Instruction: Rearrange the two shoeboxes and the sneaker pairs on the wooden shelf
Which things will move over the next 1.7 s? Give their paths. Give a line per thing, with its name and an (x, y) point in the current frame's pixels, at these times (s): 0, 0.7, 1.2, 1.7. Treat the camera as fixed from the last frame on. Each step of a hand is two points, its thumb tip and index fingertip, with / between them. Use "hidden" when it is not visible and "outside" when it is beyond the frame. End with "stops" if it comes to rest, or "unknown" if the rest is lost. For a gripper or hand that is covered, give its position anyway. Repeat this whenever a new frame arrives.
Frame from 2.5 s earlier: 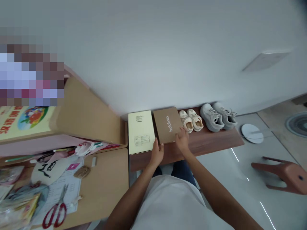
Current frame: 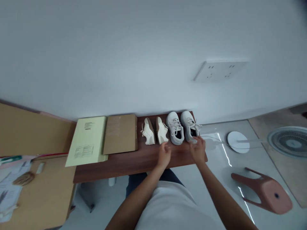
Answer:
left hand: (167, 148)/(165, 143) (176, 142)/(176, 140) (170, 150)/(168, 146) (101, 176)/(104, 172)

